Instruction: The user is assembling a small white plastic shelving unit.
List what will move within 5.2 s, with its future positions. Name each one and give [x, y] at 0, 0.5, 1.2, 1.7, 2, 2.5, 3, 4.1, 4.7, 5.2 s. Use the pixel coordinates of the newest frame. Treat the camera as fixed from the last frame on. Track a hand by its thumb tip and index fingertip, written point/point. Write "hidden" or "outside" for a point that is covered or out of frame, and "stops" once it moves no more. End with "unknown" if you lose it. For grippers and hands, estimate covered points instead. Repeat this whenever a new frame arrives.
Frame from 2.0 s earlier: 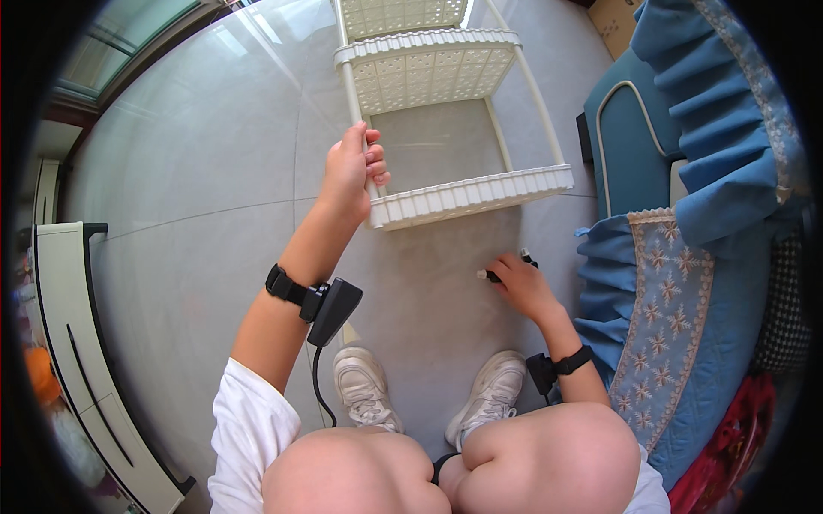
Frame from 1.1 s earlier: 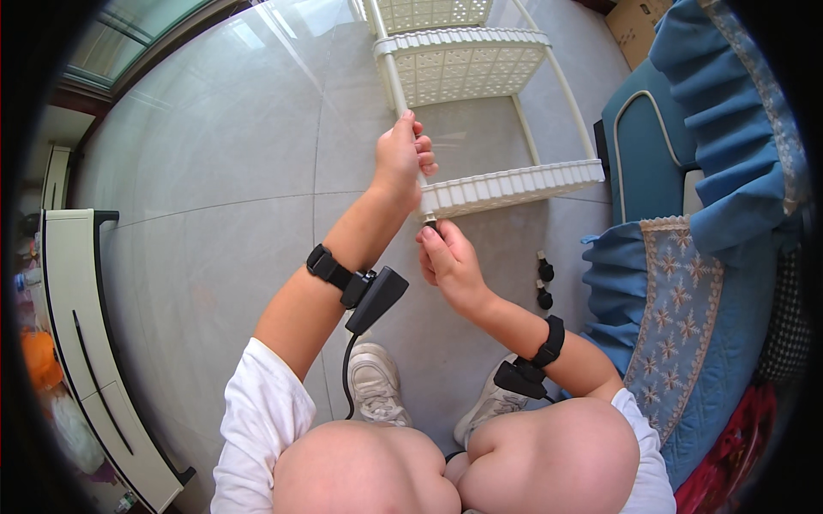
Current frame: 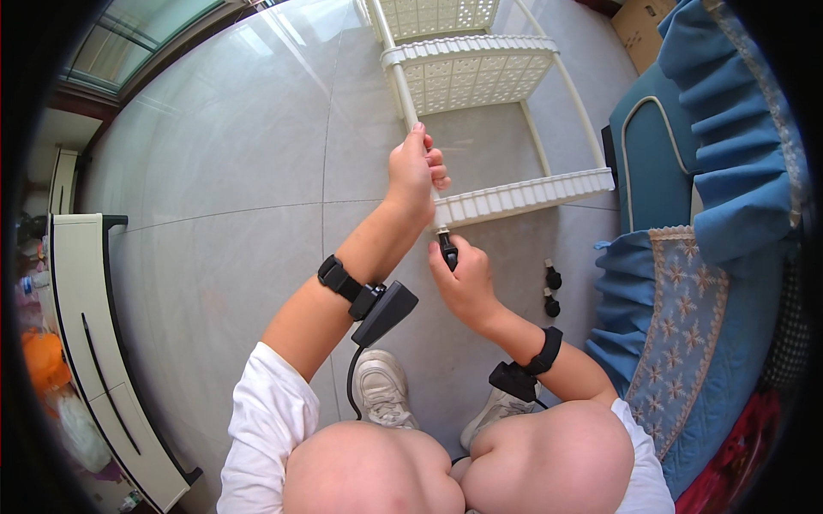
white plastic tiered shelving unit: [482, 100] [484, 99] [479, 98] [477, 97] [476, 100] [481, 99] [465, 99] [455, 100] [410, 96] [401, 107]
black caster wheel: [447, 251] [442, 250] [448, 253] [449, 254] [451, 258] [448, 255] [384, 248] [376, 243] [307, 252] [301, 266]
black caster wheel: [553, 276] [553, 276] hidden hidden hidden hidden [553, 270] [581, 222] [509, 246] [501, 262]
left hand: [420, 121]/[428, 139] [418, 124]/[429, 142] [455, 273]/[446, 184] [463, 267]/[455, 188] [465, 274]/[454, 194] [458, 273]/[446, 193] [386, 257]/[370, 193] [524, 200]/[539, 168] [474, 224]/[461, 185] [495, 297]/[484, 198]
right hand: [429, 244]/[443, 258] [439, 235]/[432, 263] [460, 273]/[468, 196] [454, 268]/[453, 192] [453, 270]/[457, 194] [467, 257]/[473, 198] [539, 266]/[554, 254] [561, 201]/[576, 189] [503, 252]/[535, 187] [473, 270]/[485, 186]

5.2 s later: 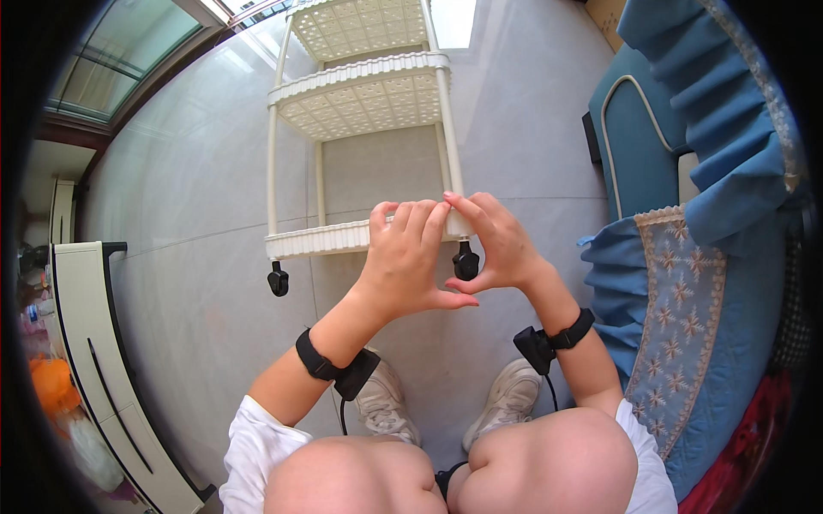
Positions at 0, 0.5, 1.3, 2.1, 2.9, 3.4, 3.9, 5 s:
white plastic tiered shelving unit: [363, 118] [365, 117] [368, 104] [414, 79] [354, 126] [380, 126] [379, 124] [364, 121]
black caster wheel: [278, 281] [278, 279] [278, 253] [363, 282] [404, 290] [449, 310] [444, 298] [421, 301]
black caster wheel: [465, 263] [467, 262] [475, 233] [320, 135] [336, 316] [377, 340] [374, 334] hidden
black caster wheel: hidden hidden [539, 299] [520, 217] [547, 233] [519, 261] [522, 263] [489, 271]
left hand: [473, 299]/[450, 200] [479, 300]/[441, 200] [379, 227]/[365, 191] [366, 188]/[359, 171] [313, 241]/[323, 223] [483, 194]/[499, 177] [506, 198]/[516, 176] [467, 275]/[484, 189]
right hand: [449, 274]/[450, 187] [448, 275]/[450, 197] [536, 307]/[544, 287] [519, 213]/[517, 203] [538, 233]/[546, 219] [496, 251]/[527, 237] [509, 249]/[535, 247] [480, 289]/[507, 208]

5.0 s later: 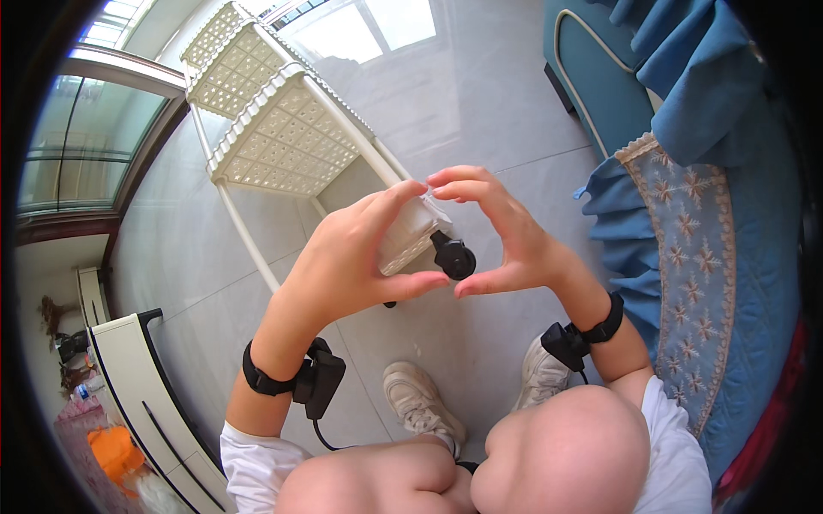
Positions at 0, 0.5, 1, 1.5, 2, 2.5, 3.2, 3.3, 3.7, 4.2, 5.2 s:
white plastic tiered shelving unit: [302, 157] [287, 172] [294, 168] [293, 168] [274, 184] [313, 175] [317, 176] [309, 179] [315, 164] [318, 159] [321, 153]
black caster wheel: [390, 303] hidden hidden hidden [335, 321] [377, 305] [379, 303] [377, 296] [393, 286] [417, 277] [410, 280]
black caster wheel: hidden hidden [271, 345] [275, 346] [325, 344] [366, 341] [366, 340] [360, 333] [368, 320] stops
black caster wheel: [454, 258] [402, 315] [403, 320] [409, 313] [405, 316] [508, 230] [520, 216] [509, 203] [503, 184] [505, 189] [507, 198]
left hand: [430, 268]/[420, 182] [409, 337]/[371, 223] [404, 337]/[377, 248] [405, 328]/[384, 246] [359, 350]/[327, 250] [388, 358]/[323, 269] [395, 323]/[333, 276] [389, 316]/[329, 268] [390, 289]/[345, 269] [415, 276]/[422, 277] [422, 277]/[418, 291]
right hand: [449, 278]/[449, 193] [410, 338]/[375, 225] [405, 339]/[371, 233] [412, 332]/[381, 234] [406, 340]/[361, 238] [458, 250]/[456, 152] [494, 208]/[471, 149] [485, 196]/[460, 140] [507, 179]/[471, 123] unknown

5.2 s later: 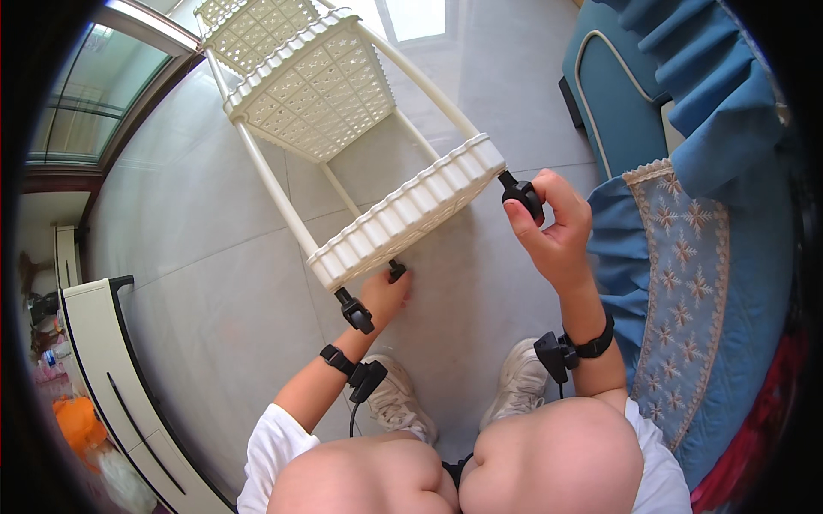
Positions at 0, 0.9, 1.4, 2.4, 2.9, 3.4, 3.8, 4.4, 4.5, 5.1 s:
white plastic tiered shelving unit: [328, 126] [341, 128] [340, 126] [343, 134] [342, 126] [340, 131] [335, 137] [341, 157] [345, 156] [394, 147]
black caster wheel: [396, 271] [390, 283] [387, 283] hidden hidden hidden [364, 295] [378, 311] [380, 313] [395, 328]
black caster wheel: [356, 314] [340, 333] [346, 342] hidden hidden hidden [335, 337] [364, 365] [368, 369] [384, 358]
black caster wheel: [522, 199] [516, 249] [520, 247] [516, 266] [519, 259] [518, 263] [510, 259] [529, 304] [532, 312] [559, 307]
left hand: [409, 269]/[403, 283] [393, 286]/[388, 292] [345, 242]/[363, 196] unknown
right hand: [505, 200]/[531, 203] [496, 276]/[530, 235] [507, 262]/[525, 225] [505, 261]/[511, 249] [491, 298]/[487, 174] [481, 300]/[481, 183] [484, 307]/[485, 177] [440, 141]/[446, 147] [455, 144]/[459, 148] [496, 137]/[491, 138]

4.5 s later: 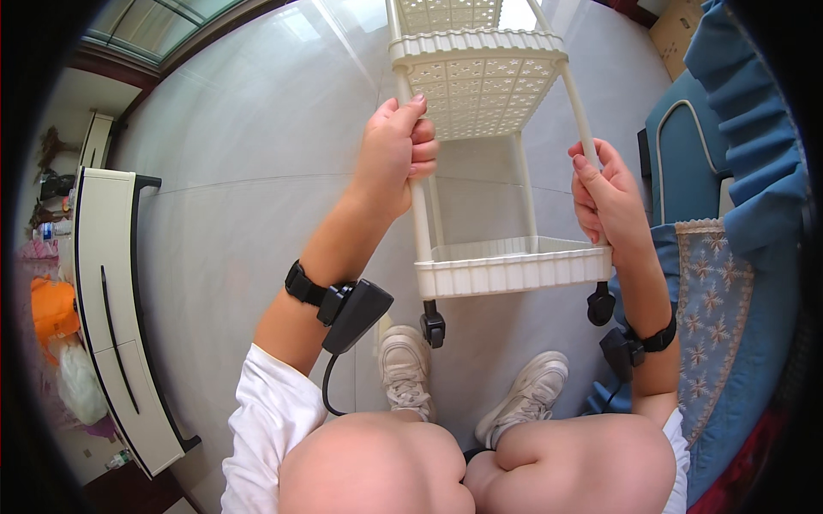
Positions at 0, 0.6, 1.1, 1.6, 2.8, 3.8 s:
white plastic tiered shelving unit: [482, 122] [525, 132] [555, 118] [554, 119] [554, 121] [548, 121]
black caster wheel: [463, 274] [472, 293] [514, 257] [515, 249] hidden [505, 268]
black caster wheel: [432, 326] [453, 319] [540, 285] [539, 289] [541, 288] [554, 306]
black caster wheel: [601, 306] [617, 311] [641, 284] [666, 253] [660, 240] hidden
left hand: [422, 93]/[416, 107] [464, 163]/[465, 116] [513, 308]/[531, 209] [510, 306]/[531, 211] [550, 336]/[539, 221] [506, 278]/[507, 220]
right hand: [576, 149]/[573, 155] [602, 157]/[593, 158] [587, 280]/[611, 170] [534, 292]/[558, 204] [545, 274]/[548, 211] [620, 238]/[628, 196]

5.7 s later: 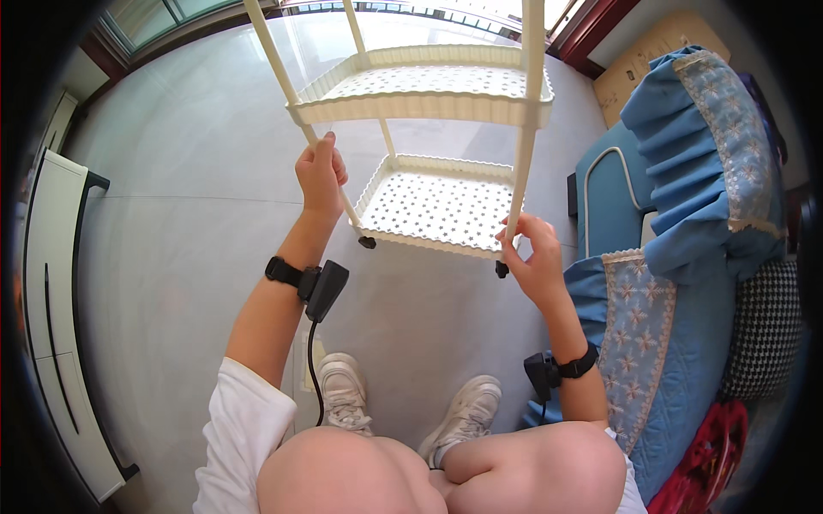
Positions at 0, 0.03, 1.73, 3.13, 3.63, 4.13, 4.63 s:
white plastic tiered shelving unit: [431, 109] [429, 109] [526, 108] [527, 117] [527, 95] [511, 75] [497, 93]
black caster wheel: [366, 242] [362, 241] [419, 190] hidden hidden hidden hidden
black caster wheel: [502, 269] [495, 264] [522, 207] [515, 181] [510, 170] [506, 155] hidden
left hand: [326, 132]/[321, 160] [332, 134]/[327, 163] [453, 127]/[441, 147] [477, 106]/[466, 124] [474, 105]/[463, 118] [483, 130]/[472, 135] [445, 139]/[434, 120]
right hand: [510, 236]/[508, 219] [508, 235]/[507, 221] [535, 189]/[539, 186] [535, 166]/[558, 158] [472, 81]/[486, 87] [488, 82]/[491, 98] [526, 120]/[522, 129]

